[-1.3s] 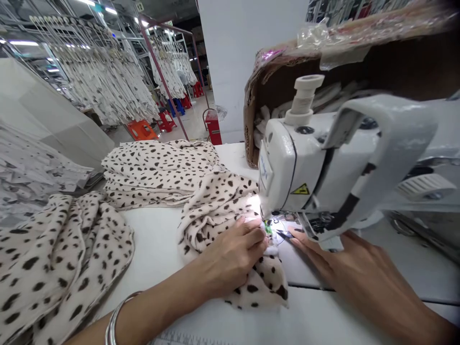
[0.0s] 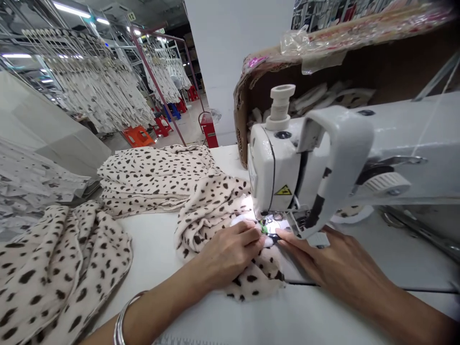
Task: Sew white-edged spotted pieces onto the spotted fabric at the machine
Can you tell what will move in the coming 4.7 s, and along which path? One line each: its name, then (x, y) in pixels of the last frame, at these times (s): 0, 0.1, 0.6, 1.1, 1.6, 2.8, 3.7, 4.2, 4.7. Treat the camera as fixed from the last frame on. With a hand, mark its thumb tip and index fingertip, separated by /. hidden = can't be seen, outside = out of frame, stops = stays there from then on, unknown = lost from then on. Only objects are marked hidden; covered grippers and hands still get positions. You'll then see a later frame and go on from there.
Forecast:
cream spotted fabric garment piece: (216, 222) (216, 222) (216, 219) (215, 217) (216, 215) (212, 273) (241, 256) (243, 263) (216, 312)
red thread snips: (279, 239) (279, 239) (327, 224) (338, 229) stops
white-edged spotted piece: (264, 241) (265, 240) (247, 219) hidden hidden (235, 278) (275, 292) (256, 269) (231, 243)
left hand: (262, 244)/(267, 242) (261, 242)/(267, 241) (253, 236)/(258, 242) (260, 232)/(255, 243) (252, 228)/(253, 238) (232, 256)/(238, 254) (243, 273)/(246, 287) (239, 270)/(234, 284) (227, 223)/(222, 227)
right hand: (295, 241)/(281, 232) (297, 238)/(282, 233) (316, 230)/(307, 227) (295, 281)/(263, 272) (292, 279)/(261, 266) (277, 298)/(289, 299) (313, 289)/(299, 296) (301, 265)/(291, 246) outside

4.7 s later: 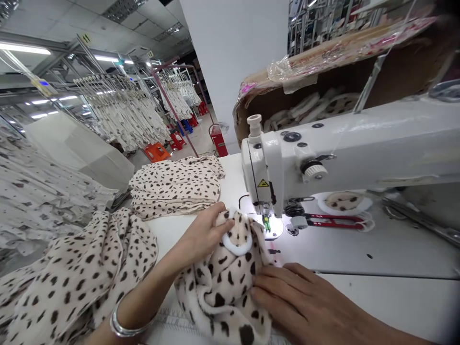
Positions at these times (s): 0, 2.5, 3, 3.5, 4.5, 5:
cream spotted fabric garment piece: (223, 280) (220, 242) (221, 241) (237, 247) (232, 284) (229, 276)
white-edged spotted piece: (237, 235) (231, 214) (231, 214) (231, 214) (232, 219) (230, 212)
left hand: (231, 216)/(227, 220) (255, 283)/(270, 284) (270, 276)/(282, 270) (236, 252)/(242, 253) (259, 276)/(266, 253) (228, 257)/(252, 252)
right hand: (277, 315)/(254, 307) (345, 200)/(358, 186) unknown

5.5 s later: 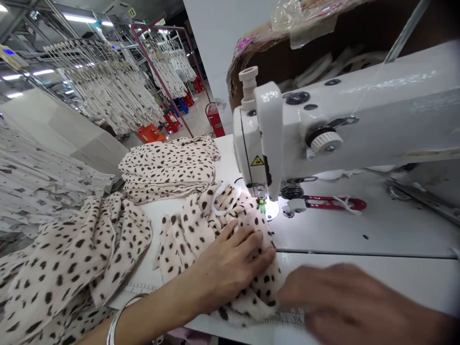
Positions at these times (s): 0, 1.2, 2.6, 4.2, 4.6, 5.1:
cream spotted fabric garment piece: (216, 247) (218, 255) (210, 245) (208, 232) (204, 232) (204, 231)
white-edged spotted piece: hidden (282, 213) (266, 248) (256, 252) stops
left hand: (258, 261)/(273, 251) (272, 321)/(282, 310) (274, 241)/(277, 237) (257, 243)/(256, 247) (259, 242)/(255, 247) (259, 236)/(254, 243)

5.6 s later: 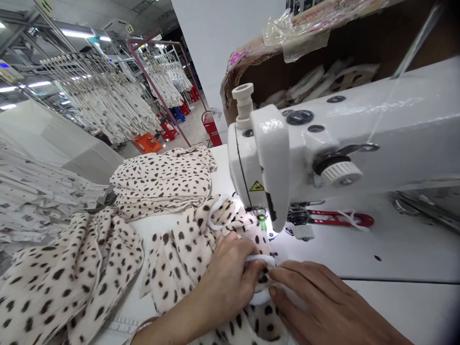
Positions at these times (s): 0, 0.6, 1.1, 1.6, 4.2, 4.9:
white-edged spotted piece: (262, 278) (263, 272) (260, 265) (260, 267) (260, 273) (262, 264)
left hand: (258, 257)/(257, 268) (255, 256)/(259, 256) (263, 288)/(277, 284) (274, 279)/(277, 288) (257, 291)/(276, 283) (256, 288)/(275, 277)
right hand: (289, 299)/(268, 295) (290, 300)/(267, 292) (293, 302)/(278, 308) outside unknown

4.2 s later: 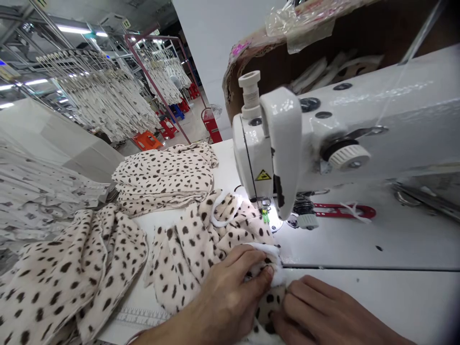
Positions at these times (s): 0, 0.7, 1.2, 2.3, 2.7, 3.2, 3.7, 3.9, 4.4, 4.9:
cream spotted fabric garment piece: (205, 249) (202, 246) (202, 233) (200, 232) (201, 229) (199, 227) (198, 226) stops
red thread snips: (339, 211) (339, 211) (339, 211) (336, 217) (296, 229) (286, 225) (283, 224) (283, 224) (284, 227) (286, 224)
white-edged spotted piece: (226, 209) (226, 209) (225, 191) (214, 187) stops
white-edged spotted piece: (263, 263) (266, 255) (264, 234) (263, 233) (267, 239) (264, 234) (264, 233) (264, 231) (263, 231) (261, 226)
left hand: (261, 280)/(279, 272) (260, 277)/(279, 267) (261, 247)/(275, 244) (259, 244)/(269, 242) (258, 243)/(270, 239) (255, 235)/(265, 239) (255, 233)/(268, 231) (254, 231)/(266, 231) (253, 231)/(269, 231) (255, 228)/(266, 228)

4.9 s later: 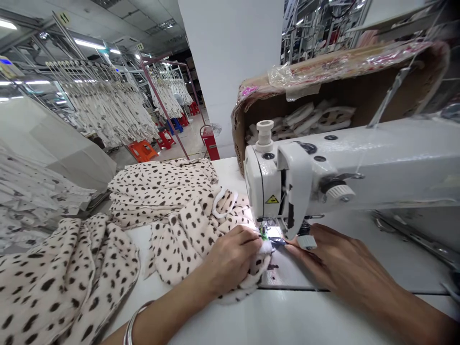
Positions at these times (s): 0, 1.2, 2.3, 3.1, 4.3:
cream spotted fabric garment piece: (200, 240) (198, 235) (201, 237) (197, 239) (186, 293)
red thread snips: (285, 244) (307, 231) (337, 256) stops
white-edged spotted piece: (224, 202) (224, 202) (224, 202) (224, 202) (149, 342)
white-edged spotted piece: (262, 245) (256, 237) (249, 222) (248, 221) (230, 266)
left hand: (256, 246)/(266, 248) (248, 241)/(261, 246) (255, 237)/(254, 242) (242, 235)/(258, 237) (172, 287)/(179, 293)
right hand: (292, 244)/(308, 260) (301, 255)/(285, 252) (283, 278)/(259, 273) (285, 275)/(269, 268) (235, 294)/(247, 317)

